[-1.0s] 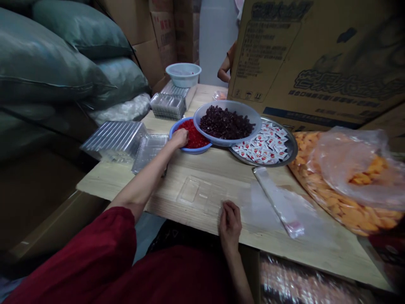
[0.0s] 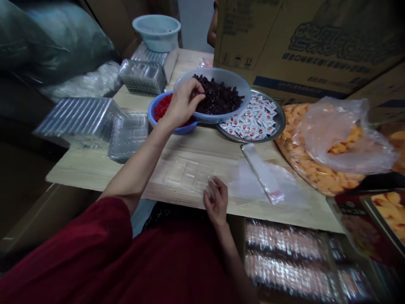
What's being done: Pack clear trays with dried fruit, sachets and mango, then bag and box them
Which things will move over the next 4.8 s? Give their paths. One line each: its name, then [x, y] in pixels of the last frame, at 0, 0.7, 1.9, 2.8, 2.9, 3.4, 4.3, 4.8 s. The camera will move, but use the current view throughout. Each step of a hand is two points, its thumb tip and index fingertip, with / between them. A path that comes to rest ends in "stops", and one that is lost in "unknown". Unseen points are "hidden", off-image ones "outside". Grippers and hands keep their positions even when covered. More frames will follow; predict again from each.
dark dried fruit piece: [198, 92] [209, 170] stops
red dried fruit piece: hidden hidden hidden hidden [207, 147] [204, 178] stops
dark dried fruit piece: hidden hidden hidden hidden [212, 149] [204, 175] stops
left hand: [204, 106]/[205, 104] [180, 118]/[177, 115] [203, 111]/[199, 105] [202, 109]/[203, 111] [208, 148]/[209, 149] [202, 175]/[205, 173] [176, 120]/[175, 121] [173, 110]/[171, 109]
right hand: [207, 193]/[208, 183] [201, 196]/[200, 190] stops

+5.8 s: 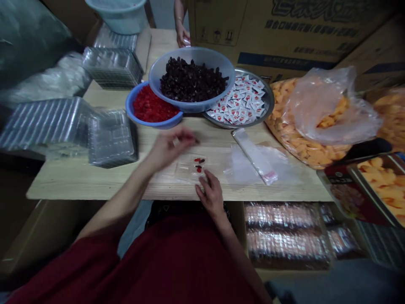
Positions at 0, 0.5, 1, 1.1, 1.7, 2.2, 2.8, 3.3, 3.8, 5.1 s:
red dried fruit piece: hidden hidden hidden hidden [173, 127] [196, 177] [192, 173] stops
left hand: [192, 140]/[191, 139] [189, 170]/[188, 170] [159, 78]/[159, 77] [150, 87]/[149, 86] [174, 131]/[173, 132] [196, 178]/[199, 175] [185, 169]/[190, 167] [178, 174]/[182, 172] [179, 170]/[182, 168] [179, 164]/[180, 166]
right hand: [199, 187]/[198, 179] [199, 187]/[197, 179] [199, 187]/[197, 180] [198, 187]/[197, 180] [199, 187]/[198, 176] [199, 186]/[200, 174] [223, 158]/[224, 149] [218, 114]/[218, 107] [236, 111]/[235, 112] [191, 177]/[190, 176]

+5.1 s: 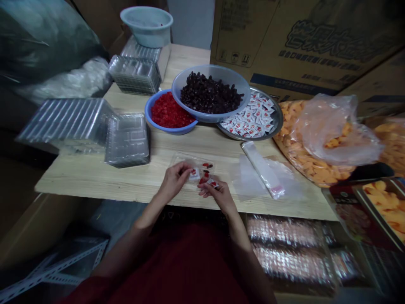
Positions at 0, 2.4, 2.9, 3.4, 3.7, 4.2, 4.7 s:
white and red sachet: [194, 173] [196, 162] stops
white and red sachet: [213, 183] hidden [191, 175] stops
orange mango piece: hidden hidden hidden [384, 136] [257, 156] [177, 161] [182, 160]
orange mango piece: hidden hidden hidden hidden [263, 160] [200, 167] [198, 172]
left hand: [192, 170]/[192, 172] [200, 179]/[200, 176] [198, 182]/[198, 177] [200, 178]/[200, 173] [213, 176]/[211, 173] [180, 164]/[178, 157] [178, 162]/[177, 160]

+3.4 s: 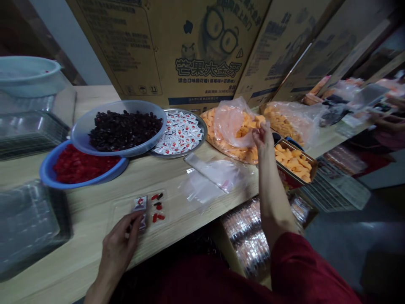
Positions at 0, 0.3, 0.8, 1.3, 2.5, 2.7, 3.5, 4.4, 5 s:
clear plastic lid: hidden hidden hidden hidden hidden hidden outside outside [114, 227]
orange mango piece: [259, 121] [190, 170] [110, 218] [120, 212] stops
orange mango piece: hidden [194, 172] [139, 210] [138, 216] [115, 224] stops
left hand: [142, 222]/[142, 216] [151, 214]/[153, 210] [112, 221]/[110, 213] [113, 218]/[113, 215] [108, 229]/[113, 221] [150, 230]/[153, 209] [17, 263]/[17, 259] outside [57, 253]/[64, 237]
right hand: [257, 122]/[261, 126] [197, 171]/[202, 170] [138, 222]/[135, 210] [140, 223]/[135, 217] [141, 219]/[138, 215] [154, 200]/[139, 209] [114, 235]/[108, 230] [35, 260]/[54, 227] [132, 210]/[131, 201]

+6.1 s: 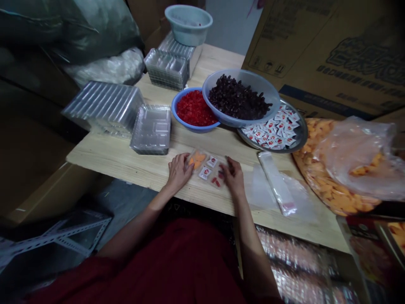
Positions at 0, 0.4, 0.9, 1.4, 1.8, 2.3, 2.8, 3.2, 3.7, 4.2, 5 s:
clear compartment tray: [208, 167] [208, 172] [214, 189] [207, 175] [210, 176] [232, 180] [231, 193] [232, 192] [231, 190] [233, 195] [243, 197]
clear plastic lid: [208, 166] [208, 170] [213, 188] [201, 173] [204, 174] [225, 177] [224, 189] [225, 189] [227, 188] [229, 193] [238, 195]
clear plastic bag: hidden hidden hidden [267, 186] [263, 183] [252, 180] [241, 185] [238, 188] [234, 188] [232, 194] [241, 196]
red dried fruit piece: hidden hidden hidden [217, 166] [220, 166] [245, 168] hidden hidden hidden hidden hidden
dark dried fruit piece: hidden hidden hidden [218, 166] [220, 165] [244, 166] hidden hidden hidden hidden hidden
red dried fruit piece: [217, 183] [217, 188] [226, 204] [219, 182] [222, 182] hidden hidden hidden hidden hidden hidden
dark dried fruit piece: hidden hidden hidden [220, 172] [224, 173] [249, 177] hidden hidden hidden hidden hidden
red dried fruit piece: [214, 180] [213, 185] [221, 201] [214, 181] [216, 181] [240, 185] hidden hidden hidden hidden hidden
white and red sachet: [212, 161] [212, 166] [217, 180] [202, 166] [204, 167] [227, 168] [224, 181] [226, 183] [229, 181] [232, 185] [245, 187]
white and red sachet: [205, 172] [205, 178] [212, 195] [205, 180] [207, 180] [231, 185] [228, 198] [230, 199] [229, 196] [234, 201] hidden
orange mango piece: [199, 157] [199, 161] [203, 176] [188, 169] [191, 169] [211, 172] [209, 185] [211, 185] [213, 183] [217, 188] [230, 189]
orange mango piece: [194, 163] [195, 169] [199, 186] [190, 180] [192, 181] [215, 185] [212, 200] [214, 200] [214, 197] [219, 203] [233, 205]
left hand: [193, 164]/[190, 156] [194, 165]/[189, 161] [200, 180]/[202, 175] [191, 177]/[193, 171] [193, 177]/[195, 172] [215, 180]/[213, 173] [215, 195]/[209, 185] [217, 197]/[212, 190] [217, 195]/[211, 191] [223, 201]/[220, 193] [234, 199]/[230, 195]

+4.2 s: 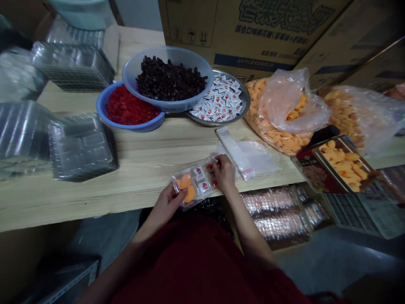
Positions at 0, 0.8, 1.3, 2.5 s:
clear compartment tray: [196, 182] [204, 179] [222, 172] [217, 177]
clear plastic lid: [196, 181] [204, 178] [222, 171] [217, 176]
clear plastic bag: [197, 180] [205, 178] [221, 171] [216, 178]
white and red sachet: [199, 171] [211, 167] [219, 165] [214, 171]
white and red sachet: [204, 186] hidden hidden [225, 180]
orange mango piece: [184, 181] [196, 177] hidden [205, 183]
orange mango piece: [189, 194] [202, 190] hidden hidden
left hand: [190, 191]/[188, 184] [200, 185]/[198, 182] [208, 190]/[208, 189] [189, 196]/[197, 180]
right hand: [215, 162]/[214, 162] [211, 169]/[207, 172] [210, 177]/[206, 178] [211, 200]/[207, 190]

